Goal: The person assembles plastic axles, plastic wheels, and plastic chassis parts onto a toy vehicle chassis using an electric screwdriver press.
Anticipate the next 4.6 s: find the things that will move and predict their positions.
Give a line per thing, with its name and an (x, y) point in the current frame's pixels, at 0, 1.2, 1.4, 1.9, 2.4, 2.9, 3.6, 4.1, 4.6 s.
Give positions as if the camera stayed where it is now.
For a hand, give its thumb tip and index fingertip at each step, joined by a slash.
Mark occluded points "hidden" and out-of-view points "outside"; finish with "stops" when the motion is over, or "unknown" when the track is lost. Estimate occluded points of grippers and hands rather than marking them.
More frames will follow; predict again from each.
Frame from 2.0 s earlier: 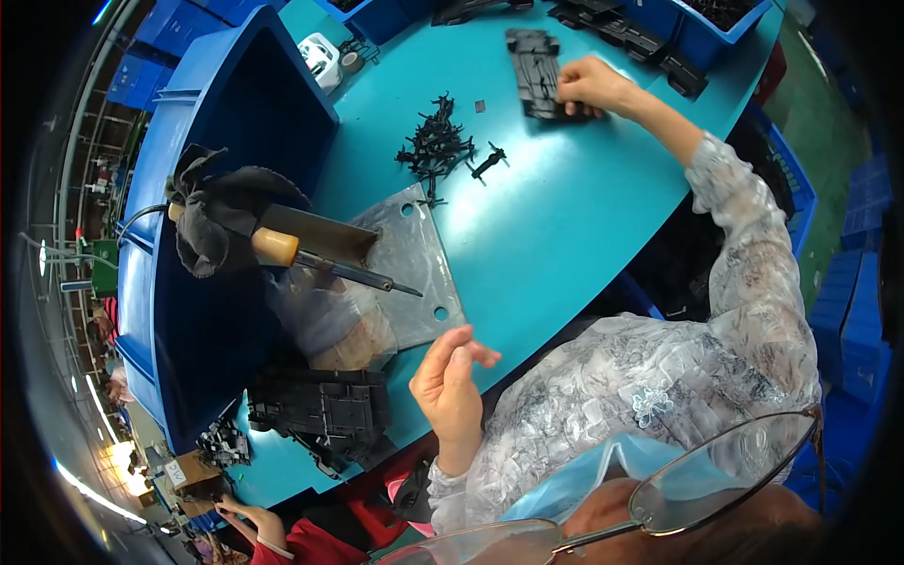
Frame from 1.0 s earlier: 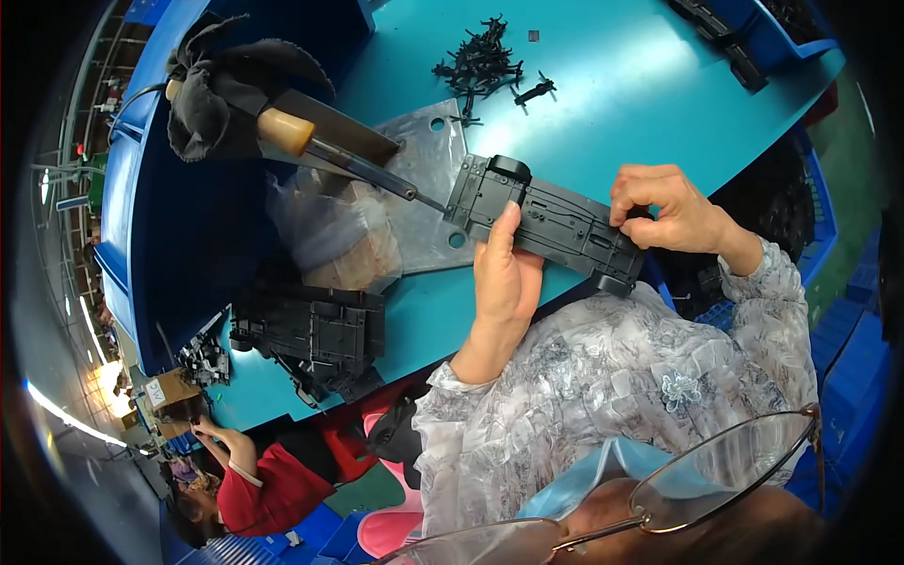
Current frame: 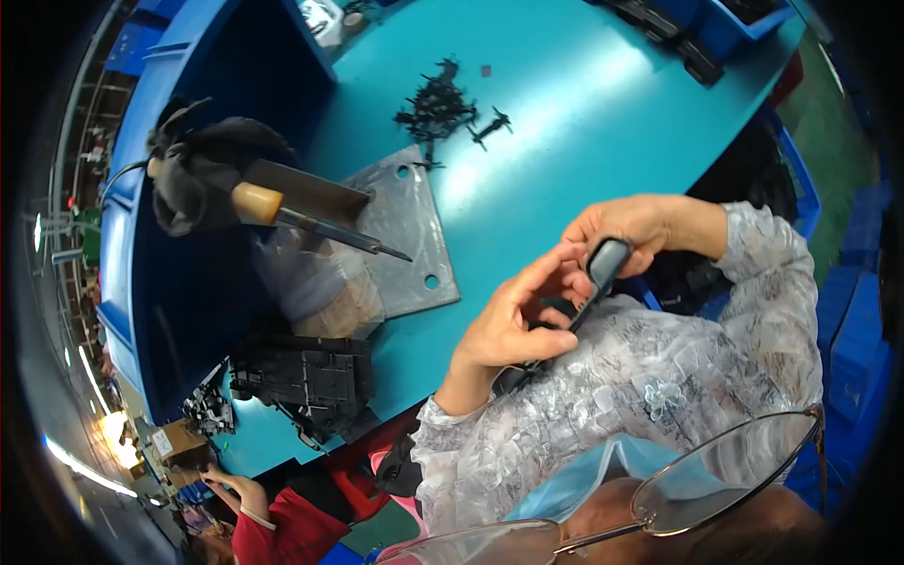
black plastic toy car chassis: (562, 314) (524, 280) (523, 283) (524, 285) (525, 288) (522, 287) stops
small black plastic axle: (490, 127) (519, 219) (517, 231) (501, 222) (499, 220) (490, 177) (492, 219) (483, 219) (485, 223)
left hand: (570, 336)/(576, 247) (497, 261)/(473, 221) (503, 254)/(479, 217) unknown
right hand: (590, 265)/(584, 273) (533, 200)/(528, 209) (530, 225)/(526, 221) (526, 217)/(512, 209) (521, 224)/(512, 219) (522, 201)/(506, 190) (523, 216)/(505, 203) (525, 222)/(511, 210) (510, 229)/(504, 215)

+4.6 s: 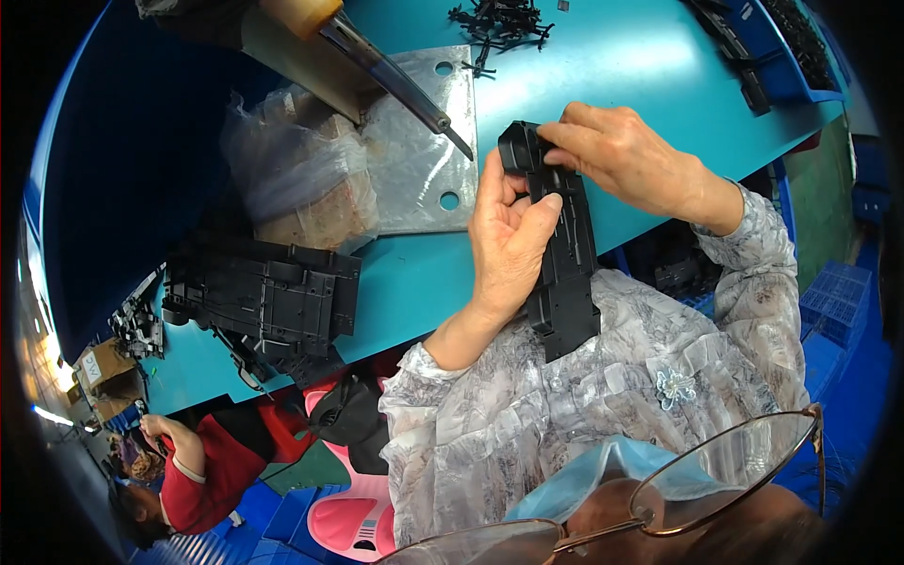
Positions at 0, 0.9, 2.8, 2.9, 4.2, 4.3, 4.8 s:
small black plastic axle: (544, 145) (548, 152) (559, 155) stops
right hand: (564, 162)/(562, 145) (556, 166)/(544, 144) (569, 169)/(561, 155) stops

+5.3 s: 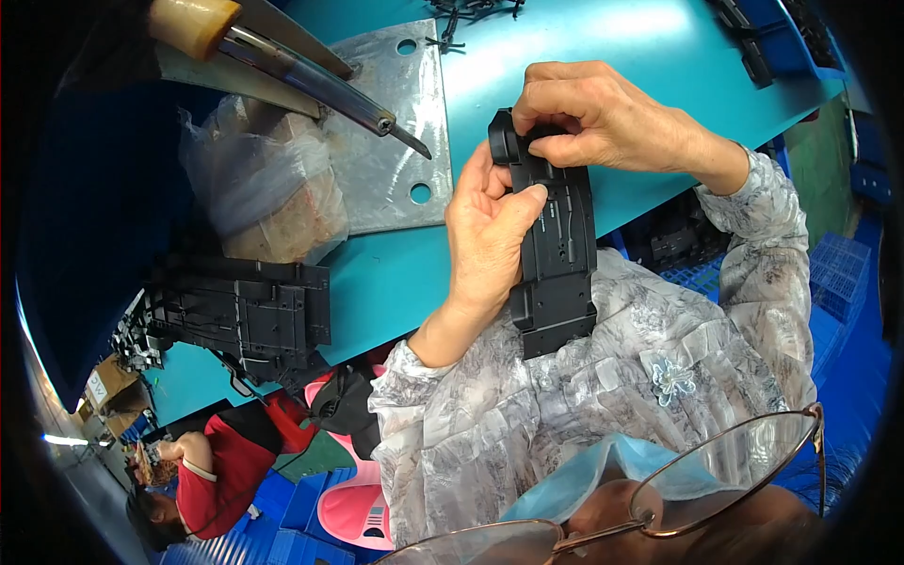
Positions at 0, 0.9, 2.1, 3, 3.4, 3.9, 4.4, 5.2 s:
small black plastic axle: (538, 133) (537, 132) (519, 140) (525, 143) (521, 144) (524, 144) stops
left hand: (544, 192)/(521, 135) (545, 189)/(513, 134) (504, 158)/(491, 151) (508, 166)/(488, 154) (507, 166)/(489, 157) (507, 163)/(490, 155) (505, 163)/(487, 157) (514, 170)/(491, 160)
right hand: (550, 147)/(544, 130) (547, 149)/(532, 119) (556, 124)/(537, 105) (569, 159)/(555, 127) (569, 155)/(554, 127) (572, 156)/(555, 134) (572, 158)/(555, 133) (570, 164)/(559, 141)

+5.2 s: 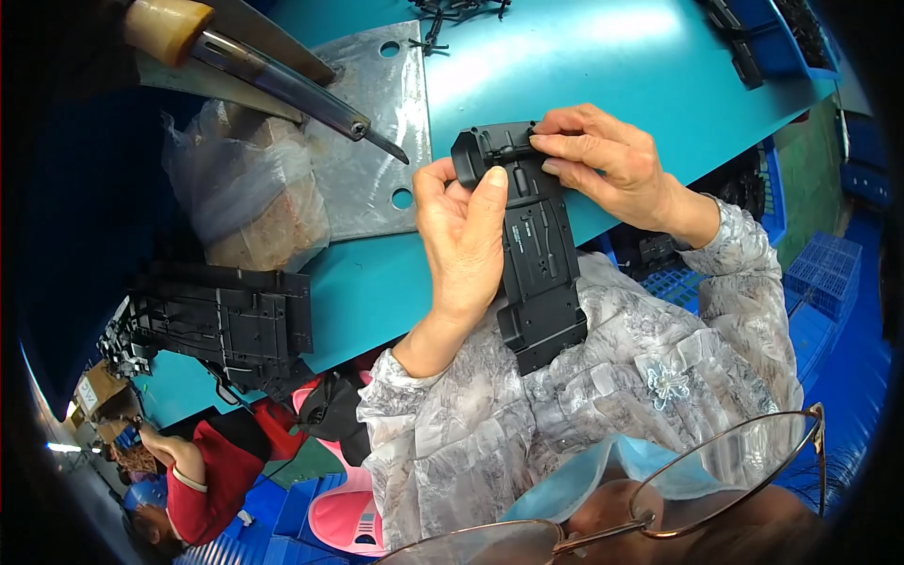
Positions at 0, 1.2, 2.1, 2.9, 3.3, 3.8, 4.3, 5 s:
black plastic toy car chassis: (530, 240) (533, 246) (531, 238) (531, 237) (595, 208) (566, 226) (546, 221) (506, 263)
left hand: (497, 173)/(475, 164) (510, 176)/(482, 164) (493, 166)/(473, 160) (498, 155)/(477, 147) (546, 175)/(511, 125) (470, 202)/(461, 181) (456, 205)/(473, 195) (394, 235)/(415, 233)
right hand: (556, 167)/(544, 143) (526, 161)/(510, 133) (532, 139)/(502, 126) (525, 194)/(518, 134) (538, 166)/(531, 125) (523, 160)/(513, 150) (513, 134)/(497, 137) (476, 152)/(460, 161)

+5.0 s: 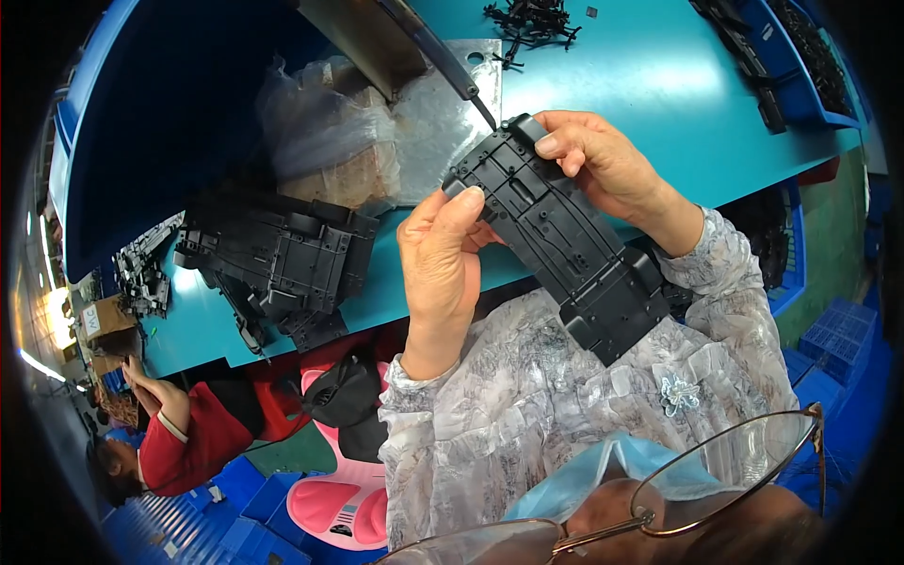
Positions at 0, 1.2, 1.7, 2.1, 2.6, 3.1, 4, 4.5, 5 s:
black plastic toy car chassis: (555, 236) (549, 244) (548, 244) (550, 244) (551, 242) (548, 236) (535, 237) (517, 233) (506, 223)
left hand: (468, 194)/(483, 198) (441, 192)/(464, 194) (439, 195)/(465, 194) (443, 194)/(470, 190) (447, 196)/(474, 192) (459, 200)/(483, 178) (456, 192)/(471, 166) (425, 161)/(440, 150) (402, 137)/(417, 129)
right hand: (543, 143)/(528, 150) (543, 141)/(524, 148) (541, 142)/(523, 151) (542, 140)/(537, 152) (542, 139)/(536, 154) (550, 142)/(532, 151) (545, 128)/(533, 142) (531, 121)/(536, 131) (516, 102)/(546, 116)

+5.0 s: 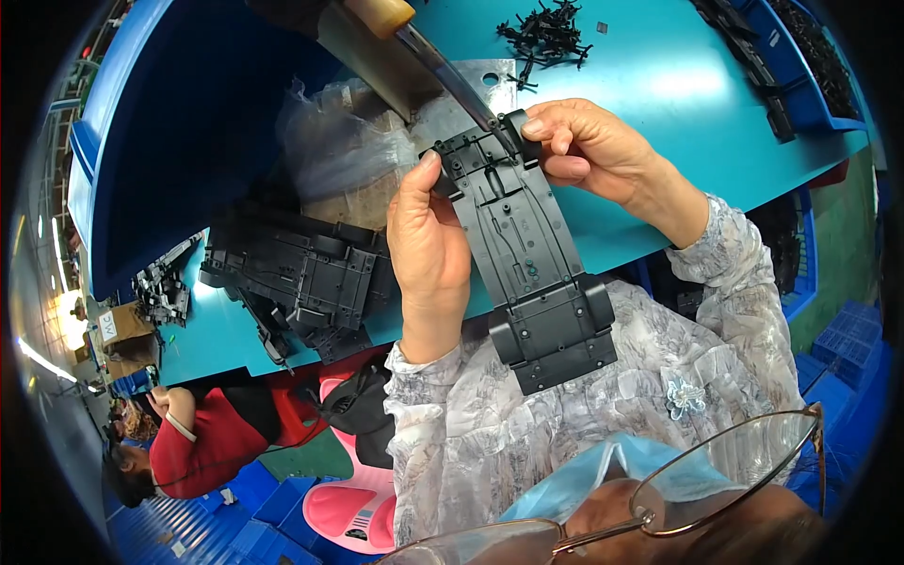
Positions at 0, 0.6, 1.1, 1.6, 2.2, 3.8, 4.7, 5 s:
black plastic toy car chassis: (521, 244) (517, 241) (519, 242) (520, 242) (523, 243) (589, 259) stops
right hand: (530, 127)/(559, 141) (528, 124)/(560, 139) (532, 123)/(555, 137) (534, 125)/(555, 139) (533, 123)/(548, 139) (602, 139)/(610, 154) (606, 137)/(614, 155) (609, 140)/(628, 161)

